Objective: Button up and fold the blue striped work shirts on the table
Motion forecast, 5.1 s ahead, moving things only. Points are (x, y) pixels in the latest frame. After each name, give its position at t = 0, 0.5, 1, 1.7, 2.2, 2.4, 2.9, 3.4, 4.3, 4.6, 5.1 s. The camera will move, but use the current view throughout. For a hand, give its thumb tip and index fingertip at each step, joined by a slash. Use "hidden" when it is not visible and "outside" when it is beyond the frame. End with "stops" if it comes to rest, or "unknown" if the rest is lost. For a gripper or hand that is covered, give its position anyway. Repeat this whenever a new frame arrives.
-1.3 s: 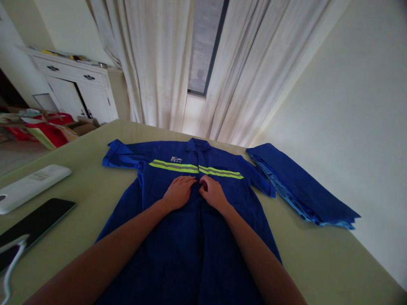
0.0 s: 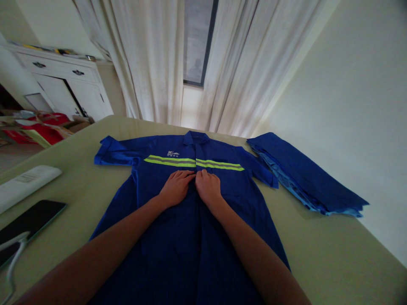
left hand: (186, 183)/(197, 176) (189, 181)/(195, 179) (191, 180)/(197, 177) (190, 180)/(197, 176) (188, 179)/(194, 177) (187, 178)/(194, 178) (194, 173)/(196, 168) (194, 180)/(194, 180) (195, 195)/(197, 195) stops
right hand: (200, 177)/(199, 179) (199, 179)/(199, 179) (201, 177)/(201, 176) (198, 178)/(198, 177) (198, 177)/(198, 177) (196, 181)/(196, 182) (191, 195)/(192, 187) (199, 200)/(196, 198) (201, 195)/(202, 194) stops

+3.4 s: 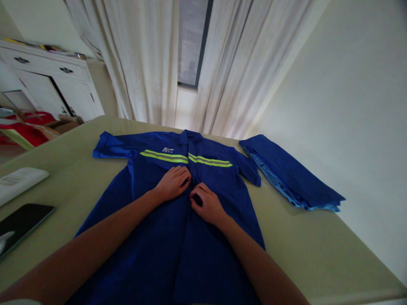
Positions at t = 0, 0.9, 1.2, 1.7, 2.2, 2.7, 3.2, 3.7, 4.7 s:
left hand: (188, 181)/(188, 181) (189, 195)/(191, 195) (190, 194)/(191, 194) (189, 192)/(190, 193) (190, 193)/(187, 194) (189, 193)/(190, 192) (188, 194)/(188, 194) (189, 194)/(190, 194) (168, 194)/(176, 183)

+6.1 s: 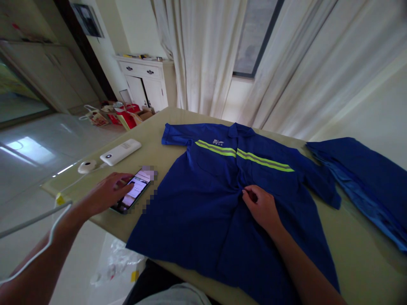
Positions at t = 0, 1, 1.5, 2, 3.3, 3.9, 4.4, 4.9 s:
left hand: (136, 186)/(132, 178) (123, 196)/(129, 177) (123, 198)/(131, 178) unknown

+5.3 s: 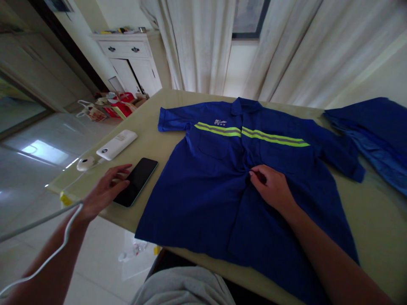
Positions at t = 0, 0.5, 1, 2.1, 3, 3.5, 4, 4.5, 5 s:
left hand: (132, 180)/(132, 167) (255, 190)/(262, 187) (250, 169)/(255, 170) (250, 171)/(250, 171) (249, 171)/(250, 169) (247, 171)/(250, 171) (247, 170)/(251, 172) (246, 172)/(251, 173) (248, 167)/(248, 162)

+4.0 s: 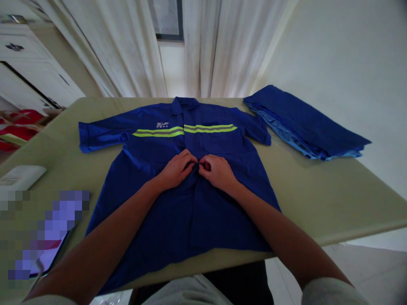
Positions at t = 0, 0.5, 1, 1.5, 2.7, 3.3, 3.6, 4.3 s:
blue work shirt with yellow reflective stripes: (194, 162) (194, 163) (194, 161) (196, 162) (196, 160) (196, 154) (197, 154) (199, 154)
left hand: (193, 164)/(198, 165) (194, 166)/(198, 165) (194, 161)/(192, 157) (194, 164)/(195, 164) (189, 159)/(190, 155) (188, 150)/(188, 142) (190, 158)/(192, 152) (199, 183)/(204, 185)
right hand: (200, 167)/(200, 167) (201, 169)/(200, 168) (199, 166)/(199, 166) (202, 165)/(203, 166) (202, 162)/(204, 167) (198, 181)/(201, 174) (209, 180)/(209, 173) (209, 180)/(210, 179)

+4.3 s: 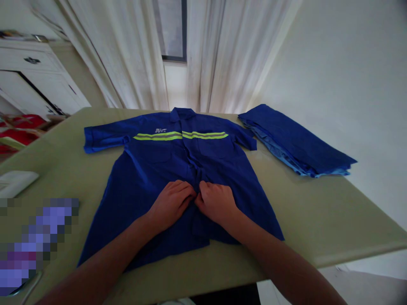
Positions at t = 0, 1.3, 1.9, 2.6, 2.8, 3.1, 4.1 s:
left hand: (190, 196)/(195, 198) (190, 192)/(196, 188) (191, 197)/(200, 189) (193, 192)/(194, 191) (191, 190)/(193, 193) (193, 191)/(194, 188) (48, 244)/(3, 218)
right hand: (201, 194)/(202, 192) (201, 191)/(199, 192) (200, 192)/(200, 194) (198, 193)/(197, 194) (196, 193)/(197, 193) (198, 188)/(199, 189) (205, 225)/(199, 206)

